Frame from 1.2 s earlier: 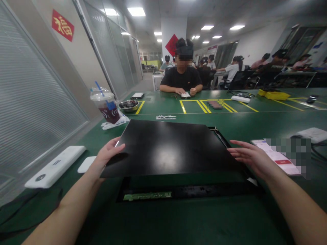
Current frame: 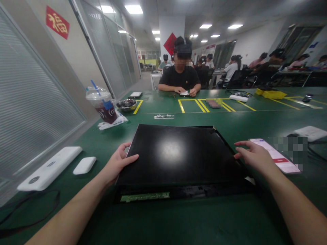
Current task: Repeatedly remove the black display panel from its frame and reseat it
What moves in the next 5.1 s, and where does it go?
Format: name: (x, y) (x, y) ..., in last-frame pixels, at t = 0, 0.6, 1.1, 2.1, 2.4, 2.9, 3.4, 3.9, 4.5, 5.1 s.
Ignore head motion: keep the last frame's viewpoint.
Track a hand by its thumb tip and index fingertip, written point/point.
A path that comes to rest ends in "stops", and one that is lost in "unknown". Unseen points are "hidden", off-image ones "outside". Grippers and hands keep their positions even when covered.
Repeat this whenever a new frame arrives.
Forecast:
left hand: (142, 156)/(135, 144) (144, 158)/(136, 146) (144, 160)/(137, 145) (144, 159)/(140, 144) (141, 159)/(137, 146) (141, 162)/(136, 150) (141, 162)/(137, 150) (141, 163)/(139, 148) (134, 153)/(129, 148) (133, 154)/(135, 150)
right hand: (236, 149)/(234, 146) (236, 149)/(233, 148) (230, 152)/(227, 148) (229, 153)/(225, 151) stops

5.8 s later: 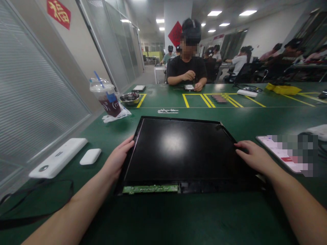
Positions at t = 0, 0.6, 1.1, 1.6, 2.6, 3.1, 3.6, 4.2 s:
black display panel: (183, 148) (184, 148) (184, 149) (183, 148) (190, 143) hidden hidden (262, 129)
left hand: (135, 144)/(136, 135) (144, 148)/(142, 138) (147, 150)/(144, 144) (149, 149)/(143, 143) (132, 141)/(133, 133) (136, 141)/(139, 139) (141, 148)/(143, 144) (143, 150)/(143, 144)
right hand: (236, 149)/(233, 148) (236, 148)/(233, 148) (236, 149)/(233, 148) (236, 149)/(233, 148) (251, 141)/(242, 138) unknown

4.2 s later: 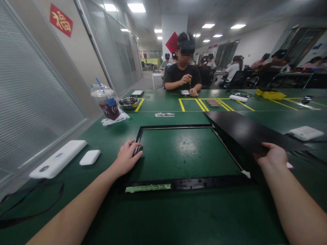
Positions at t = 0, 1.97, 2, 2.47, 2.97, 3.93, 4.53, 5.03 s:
black display panel: (249, 130) (192, 140) (192, 139) (185, 124) (185, 141) (185, 145) stops
left hand: (140, 151)/(141, 146) (135, 146)/(137, 137) (135, 146)/(137, 137) (136, 147)/(129, 135) (144, 156)/(139, 140) (145, 160)/(143, 140) stops
right hand: (259, 146)/(268, 143) (247, 138)/(247, 134) (248, 138)/(246, 134) (232, 141)/(233, 127) (227, 142)/(226, 137) (222, 145)/(224, 139) (222, 146)/(222, 139) unknown

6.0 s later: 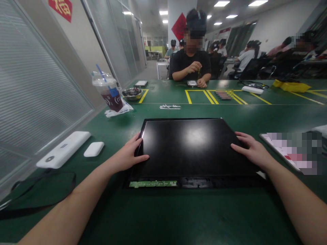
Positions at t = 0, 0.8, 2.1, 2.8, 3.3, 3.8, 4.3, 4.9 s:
black display panel: (189, 146) (187, 147) (186, 147) stops
left hand: (149, 156)/(146, 141) (148, 156)/(145, 140) (139, 143)/(140, 138) (139, 137)/(141, 131) (143, 139)/(136, 131) (142, 138)/(143, 131) (142, 135)/(145, 128) (143, 138)/(141, 127)
right hand: (231, 144)/(231, 141) (230, 145)/(231, 142) (234, 145)/(230, 140) (235, 144)/(230, 141) (235, 144)/(229, 140) (236, 144)/(229, 140) (236, 144)/(229, 140) (235, 141)/(234, 134)

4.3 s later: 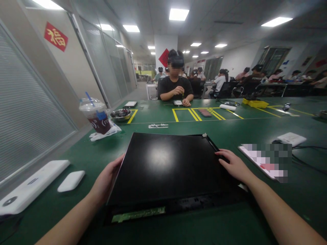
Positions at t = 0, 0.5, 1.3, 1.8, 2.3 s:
black display panel: (171, 164) (173, 165) (181, 161) (215, 138) (244, 136)
left hand: (129, 159)/(133, 151) (129, 163)/(129, 150) (129, 160)/(130, 150) (122, 156)/(135, 154) (124, 157)/(137, 158)
right hand: (220, 159)/(214, 155) (219, 156)/(218, 149) (229, 152)/(226, 150) (253, 152)/(258, 149) (252, 150)/(261, 151)

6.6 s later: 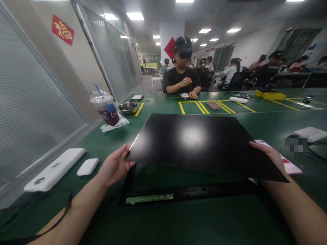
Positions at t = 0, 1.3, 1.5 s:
black display panel: (198, 141) (189, 149) (188, 150)
left hand: (132, 144)/(139, 143) (145, 159)/(140, 146) (146, 160)/(141, 144)
right hand: (246, 144)/(245, 141) (228, 153)/(227, 141) (227, 153)/(226, 142)

